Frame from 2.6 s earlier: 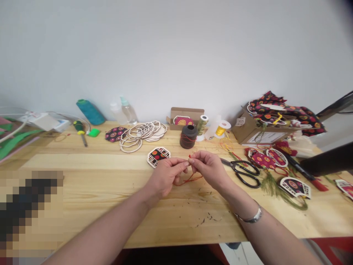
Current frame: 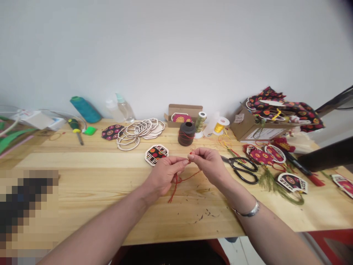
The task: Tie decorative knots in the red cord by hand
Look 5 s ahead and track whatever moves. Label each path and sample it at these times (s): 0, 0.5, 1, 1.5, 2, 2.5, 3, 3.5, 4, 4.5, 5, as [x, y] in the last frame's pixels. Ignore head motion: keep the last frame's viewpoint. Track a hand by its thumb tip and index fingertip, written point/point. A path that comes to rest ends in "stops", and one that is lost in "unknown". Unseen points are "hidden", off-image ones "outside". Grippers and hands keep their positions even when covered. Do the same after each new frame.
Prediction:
red cord: [186, 165] [185, 164] [185, 163] [193, 162] [188, 166] [185, 169] [186, 168] [185, 164] [182, 161] [186, 164] [185, 167]
left hand: [191, 161]/[191, 163] [188, 159]/[187, 163] [186, 159]/[187, 159] [194, 175]/[196, 179] [187, 162]/[191, 150] [187, 163]/[189, 164] [188, 164]/[187, 167] [184, 158]/[185, 161] [182, 157]/[183, 161] [186, 160]/[185, 161] [188, 162]/[189, 164]
right hand: [188, 155]/[190, 159] [185, 159]/[188, 159] [190, 155]/[191, 158] [193, 150]/[195, 156] [188, 156]/[191, 161] [184, 159]/[188, 162] [185, 159]/[189, 164] [189, 156]/[187, 161] [184, 180]/[180, 183] [194, 150]/[193, 157] [187, 160]/[188, 158]

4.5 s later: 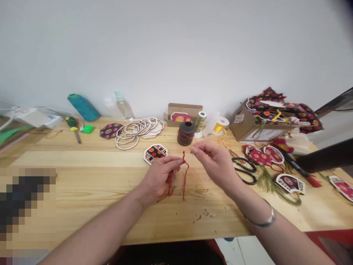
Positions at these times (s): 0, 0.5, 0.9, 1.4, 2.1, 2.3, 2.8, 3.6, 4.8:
left hand: [185, 160]/[184, 162] [187, 163]/[188, 164] [189, 165]/[190, 165] [188, 164]/[189, 166] [187, 164]/[188, 167] [185, 162]/[186, 167] [191, 171]/[191, 172] [185, 165]/[186, 170] [190, 168]/[190, 170]
right hand: [193, 151]/[192, 157] [186, 160]/[187, 159] [185, 158]/[189, 163] [185, 157]/[186, 165] [186, 161]/[189, 165] [187, 160]/[189, 164] [190, 155]/[192, 162] [193, 153]/[198, 161] [186, 165]/[191, 167]

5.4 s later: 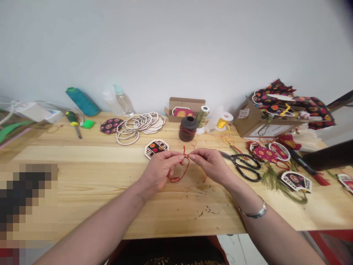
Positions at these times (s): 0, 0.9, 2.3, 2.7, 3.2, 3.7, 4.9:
right hand: [189, 156]/[188, 161] [185, 183]/[185, 188] [186, 156]/[185, 156] [188, 155]/[189, 159] [188, 154]/[188, 159] [188, 157]/[191, 160] [188, 154]/[194, 159]

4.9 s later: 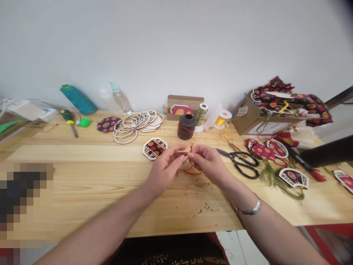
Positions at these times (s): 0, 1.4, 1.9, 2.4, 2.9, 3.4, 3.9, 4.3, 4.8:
red cord: [190, 160] [184, 157] [181, 155] [184, 162] [189, 162] [190, 162] [186, 161] [186, 161] [188, 156]
left hand: [183, 156]/[186, 150] [182, 151]/[183, 153] [180, 150]/[179, 157] [185, 155]/[188, 157] [190, 160]/[191, 161] [190, 159]/[191, 160] [187, 157]/[189, 158] [188, 158]/[189, 160] [186, 156]/[187, 159]
right hand: [186, 152]/[192, 157] [188, 156]/[189, 162] [179, 181]/[180, 185] [185, 154]/[187, 153] [188, 153]/[190, 157] [188, 153]/[191, 156] [184, 156]/[186, 158] [185, 155]/[188, 159] [195, 148]/[194, 152]

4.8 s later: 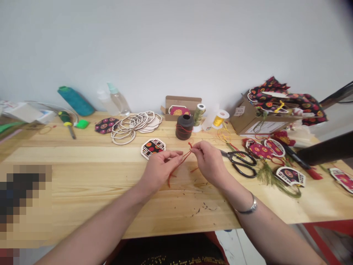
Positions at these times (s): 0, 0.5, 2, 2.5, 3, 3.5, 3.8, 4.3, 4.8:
red cord: [186, 156] [189, 160] [184, 161] [180, 157] [178, 156] [182, 160] [186, 163] stops
left hand: [184, 156]/[185, 159] [189, 172]/[190, 174] [185, 159]/[187, 161] [179, 151]/[181, 155] [177, 151]/[177, 153] [184, 155]/[184, 156] [187, 160]/[189, 163] [186, 158]/[187, 160] [186, 158]/[186, 160]
right hand: [192, 148]/[192, 152] [188, 148]/[191, 155] [183, 155]/[186, 159] [183, 159]/[184, 163] [172, 194]/[176, 195] [184, 152]/[183, 154] [185, 153]/[188, 157] [186, 149]/[183, 158] [182, 156]/[186, 160]

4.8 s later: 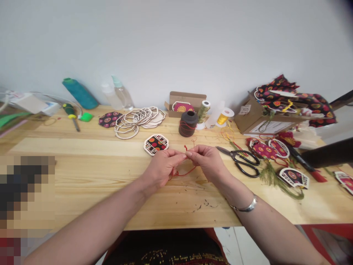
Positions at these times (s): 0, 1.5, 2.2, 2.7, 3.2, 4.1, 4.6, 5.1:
left hand: [189, 155]/[189, 157] [180, 151]/[179, 152] [182, 149]/[186, 142] [188, 155]/[190, 157] [189, 155]/[191, 157] [183, 149]/[183, 153] [186, 151]/[185, 155] [190, 155]/[190, 158]
right hand: [185, 152]/[189, 156] [189, 147]/[193, 153] [187, 153]/[190, 158] [185, 151]/[189, 155] [185, 151]/[189, 155] [184, 169]/[184, 173] [191, 148]/[190, 146] [188, 149]/[191, 154]

